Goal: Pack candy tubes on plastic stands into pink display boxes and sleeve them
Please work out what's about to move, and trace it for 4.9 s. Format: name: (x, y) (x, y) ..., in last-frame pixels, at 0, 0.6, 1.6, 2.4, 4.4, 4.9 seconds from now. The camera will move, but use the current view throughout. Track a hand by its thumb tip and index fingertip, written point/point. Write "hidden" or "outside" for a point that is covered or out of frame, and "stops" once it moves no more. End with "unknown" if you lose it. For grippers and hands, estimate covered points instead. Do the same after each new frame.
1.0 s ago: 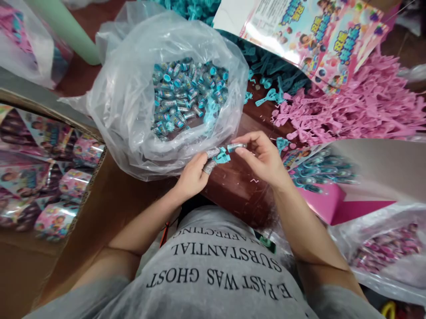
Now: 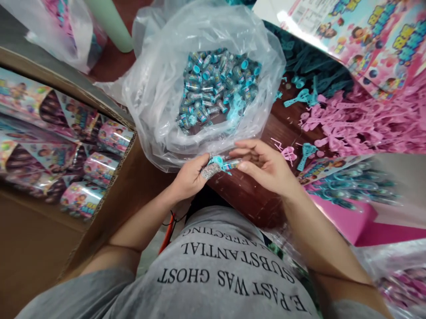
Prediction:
blue plastic stand: (218, 163) (198, 161) (285, 197) (377, 196) hidden hidden
blue-capped candy tube: (231, 165) (209, 161) (296, 197) (407, 197) hidden hidden
blue-capped candy tube: hidden hidden (320, 210) (390, 205) hidden hidden
blue plastic stand: (307, 154) (307, 154) (307, 154) (307, 154) (307, 154) (311, 146)
left hand: (219, 167)/(210, 172) (201, 165)/(202, 165) (276, 198)/(287, 200) (387, 194)/(389, 195) (261, 152)/(263, 149) (311, 154)/(314, 147)
right hand: (233, 164)/(231, 154) (199, 113)/(193, 105) (318, 219)/(311, 200) (377, 208)/(375, 198) (214, 109)/(206, 112) unknown

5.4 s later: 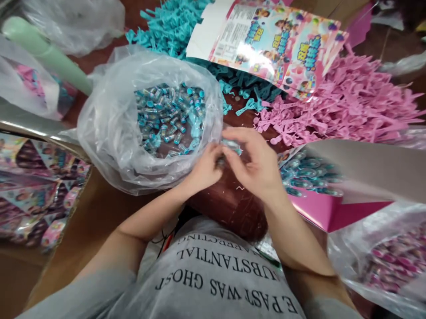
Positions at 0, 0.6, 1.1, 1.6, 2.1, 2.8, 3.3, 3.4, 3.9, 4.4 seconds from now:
blue plastic stand: (223, 152) (201, 170) (195, 169) (163, 167) (192, 176) (244, 197) (311, 224) (324, 225) (308, 193) (295, 186)
blue-capped candy tube: (231, 144) (210, 166) (204, 167) (165, 154) (195, 164) (258, 191) (338, 230) (361, 235) (326, 201) (311, 190)
blue-capped candy tube: hidden hidden hidden (181, 141) (209, 178) (263, 206) (334, 236) (355, 241) (323, 202) hidden
left hand: (225, 158)/(229, 154) (199, 173)/(205, 176) (184, 171)/(195, 167) (159, 172)/(163, 171) (201, 181)/(198, 177) (251, 206)/(250, 194) (303, 228)/(307, 215) (314, 236)/(321, 206) (234, 159)/(234, 149) (246, 167)/(243, 157)
right hand: (225, 149)/(215, 134) (208, 172)/(204, 162) (194, 169)/(199, 169) (173, 145)/(180, 144) (209, 184)/(206, 174) (279, 213)/(268, 217) (334, 250)/(320, 222) (350, 244)/(335, 228) (323, 203)/(318, 201) (316, 196)/(316, 191)

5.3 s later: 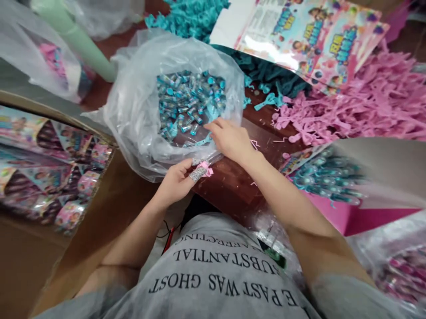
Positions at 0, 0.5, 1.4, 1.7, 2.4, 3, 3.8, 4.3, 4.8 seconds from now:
pink plastic stand: (206, 168) (184, 158) (221, 157) (225, 163) (223, 163) stops
blue plastic stand: (268, 102) (268, 102) (265, 100) (238, 144) (245, 144) (256, 129) (224, 156) (200, 160) (164, 155)
blue plastic stand: hidden hidden hidden (246, 140) (258, 168) stops
blue-capped candy tube: hidden (201, 124) hidden hidden (275, 150) (280, 153) (234, 156) (212, 159) (167, 143)
left hand: (211, 170)/(209, 170) (185, 160)/(183, 164) (219, 159)/(219, 159) (215, 160)/(219, 157) (233, 146)/(238, 141) (237, 140)/(249, 135) (215, 156)/(217, 165) (191, 162)/(198, 160) (166, 159)/(168, 156)
right hand: (213, 133)/(204, 129) (202, 130)/(199, 124) (248, 113)/(249, 108) (241, 155)/(240, 148) (270, 154)/(274, 145) (275, 157)/(275, 147) (233, 161)/(225, 152) (205, 163)/(206, 154) (186, 126)/(183, 122)

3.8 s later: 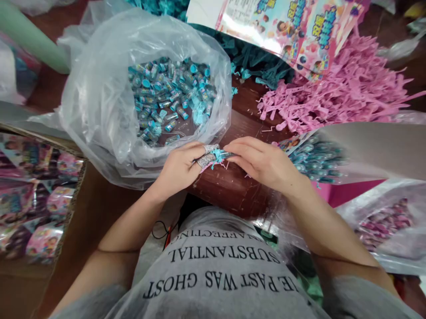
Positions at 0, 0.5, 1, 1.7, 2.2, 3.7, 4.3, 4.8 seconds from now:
pink display box: (339, 168) (339, 168) (339, 168) (339, 168) (339, 168) (339, 168) (360, 150) (349, 155)
blue plastic stand: (218, 156) (191, 162) (150, 163) (193, 171) (242, 182) (319, 186) (315, 175) hidden
blue-capped candy tube: (229, 155) (204, 160) (151, 148) (200, 158) (252, 169) (330, 188) (319, 178) hidden
blue-capped candy tube: hidden hidden (168, 123) (212, 174) (263, 187) (328, 190) hidden hidden
left hand: (208, 157)/(211, 166) (182, 166)/(189, 162) (153, 166)/(154, 162) (197, 175)/(197, 168) (246, 185)/(248, 179) (308, 173)/(303, 174) (321, 164)/(330, 143) unknown
right hand: (228, 161)/(218, 152) (198, 165)/(197, 154) (169, 125)/(165, 121) (213, 181)/(205, 172) (271, 202)/(265, 170) (325, 193)/(321, 187) (325, 184)/(317, 185) (386, 190)/(371, 159)

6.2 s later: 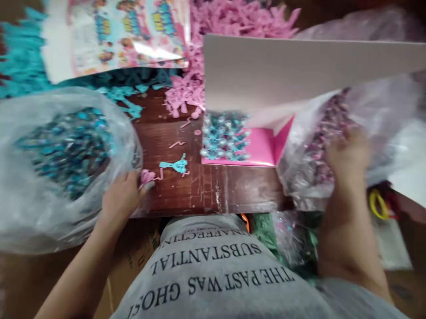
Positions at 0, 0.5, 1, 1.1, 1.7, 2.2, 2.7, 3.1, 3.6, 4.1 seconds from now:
pink plastic stand: (147, 177) (173, 174) (250, 193) (250, 190) (248, 184) (242, 179) (248, 180) (243, 179) (243, 181) (273, 177)
pink-capped candy tube: hidden (326, 154) (262, 188) (263, 186) (263, 184) (252, 174) (257, 171) (261, 174) (258, 172) (292, 175)
pink-capped candy tube: hidden hidden hidden hidden hidden (314, 170) (282, 185) (270, 185) (269, 191) (305, 179)
left hand: (148, 179)/(141, 180) (187, 188)/(191, 180) (259, 193)/(260, 198) (258, 192)/(262, 198) (245, 184)/(252, 183) (253, 187)/(251, 184) (267, 189)/(260, 187) (249, 184)/(245, 184) (261, 194)/(256, 184) (273, 167)/(264, 154)
right hand: (327, 132)/(327, 124) (318, 151)/(318, 145) (274, 192)/(267, 179) (275, 192)/(270, 179) (274, 191)/(268, 181) (301, 174)/(304, 166) (280, 193)/(279, 180) (271, 189)/(272, 184) (277, 198)/(275, 182) (296, 180)/(282, 166)

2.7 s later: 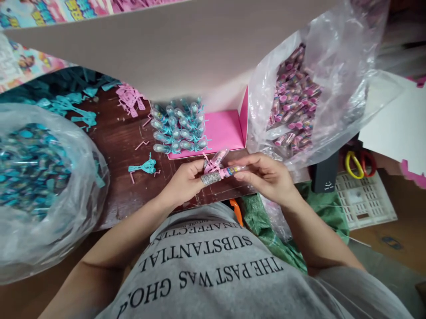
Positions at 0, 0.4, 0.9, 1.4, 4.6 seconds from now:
pink plastic stand: (213, 169) (209, 169) (205, 172) (227, 162) (208, 109)
pink-capped candy tube: (220, 158) (225, 161) (219, 159) (242, 156) (218, 104)
pink-capped candy tube: (236, 169) (227, 171) (224, 178) (248, 159) hidden
left hand: (225, 175)/(221, 174) (210, 174)/(208, 174) (216, 182)/(216, 173) (216, 152)/(213, 140) (129, 142)/(129, 132)
right hand: (235, 177)/(233, 165) (225, 175)/(230, 169) (232, 183)/(227, 167) (235, 162)/(221, 150) (273, 121)/(274, 107)

